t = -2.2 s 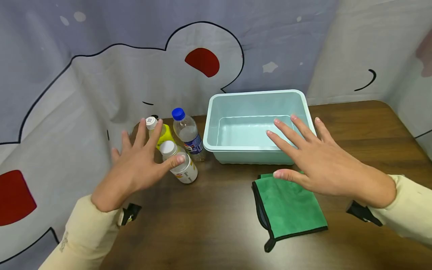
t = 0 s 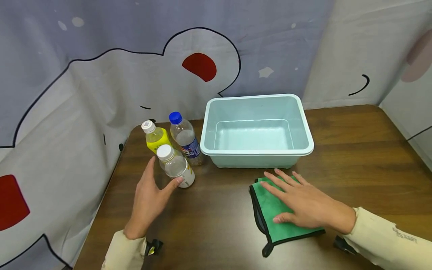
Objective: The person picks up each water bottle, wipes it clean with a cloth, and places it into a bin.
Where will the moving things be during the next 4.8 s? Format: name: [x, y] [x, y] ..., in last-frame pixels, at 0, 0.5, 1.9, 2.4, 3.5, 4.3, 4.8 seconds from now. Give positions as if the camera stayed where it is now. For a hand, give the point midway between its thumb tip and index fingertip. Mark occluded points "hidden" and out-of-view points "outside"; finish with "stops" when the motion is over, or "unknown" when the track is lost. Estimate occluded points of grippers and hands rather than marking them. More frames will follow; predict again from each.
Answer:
clear plastic bottle with white cap: [177, 167] [177, 167] [177, 166] [179, 167] [190, 172] [203, 175] [211, 177]
green cloth with black trim: [285, 210] [285, 210] [278, 197] [278, 193] [283, 191] [290, 191] [292, 191]
left hand: [166, 165] [170, 166] [172, 166] [175, 167] [185, 172] [198, 175] [206, 176]
right hand: [263, 199] [264, 204] [271, 186] [274, 181] [280, 177] [287, 179] [288, 177]

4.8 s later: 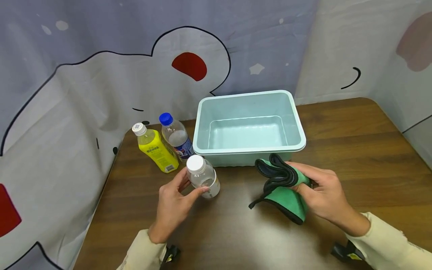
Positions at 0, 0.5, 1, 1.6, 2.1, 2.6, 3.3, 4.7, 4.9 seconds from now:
clear plastic bottle with white cap: [204, 177] [211, 177] [220, 178] [230, 180] [238, 180] [246, 180] [255, 179] stops
left hand: [199, 177] [207, 176] [215, 177] [226, 179] [235, 179] [243, 179] [252, 179] stops

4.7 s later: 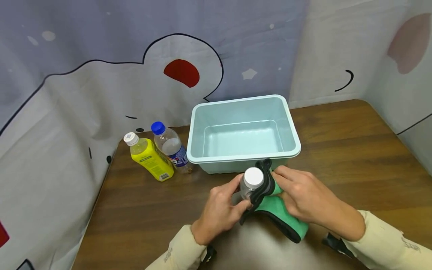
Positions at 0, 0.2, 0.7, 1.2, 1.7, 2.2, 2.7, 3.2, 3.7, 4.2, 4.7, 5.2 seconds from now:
green cloth with black trim: [276, 203] [276, 204] [280, 221] [282, 223] [285, 203] [281, 193] [281, 196] [283, 209] [286, 213] [286, 195] [281, 189] [281, 191]
right hand: [274, 182] [274, 185] [276, 204] [276, 206] [276, 188] [267, 176] [273, 180] [280, 194] [280, 198] [278, 178] [269, 170] [265, 175]

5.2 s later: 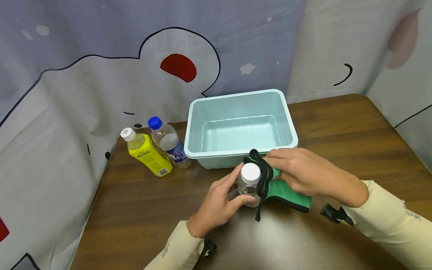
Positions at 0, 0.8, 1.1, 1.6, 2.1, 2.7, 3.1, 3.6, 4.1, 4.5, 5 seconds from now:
green cloth with black trim: [277, 185] [279, 191] [281, 199] [285, 208] [282, 186] [280, 193] [285, 207] [279, 183] [280, 192] [282, 204] [283, 204]
left hand: [246, 179] [245, 179] [246, 180] [243, 182] [249, 180] [245, 182] [244, 180] [244, 175] [243, 183] [244, 178] [253, 186]
right hand: [262, 169] [271, 175] [272, 181] [276, 191] [274, 167] [269, 174] [273, 192] [264, 169] [264, 174] [273, 188] [275, 187]

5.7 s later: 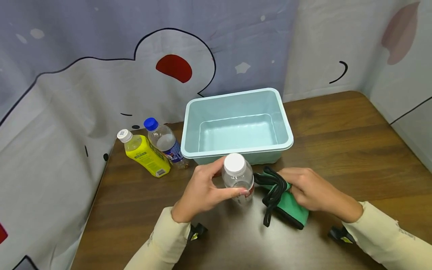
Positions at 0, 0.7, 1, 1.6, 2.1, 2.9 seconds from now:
clear plastic bottle with white cap: [238, 177] [229, 166] [227, 160] [221, 145] [216, 132] [214, 117]
left hand: [240, 176] [231, 165] [228, 159] [220, 141] [215, 129] [214, 112]

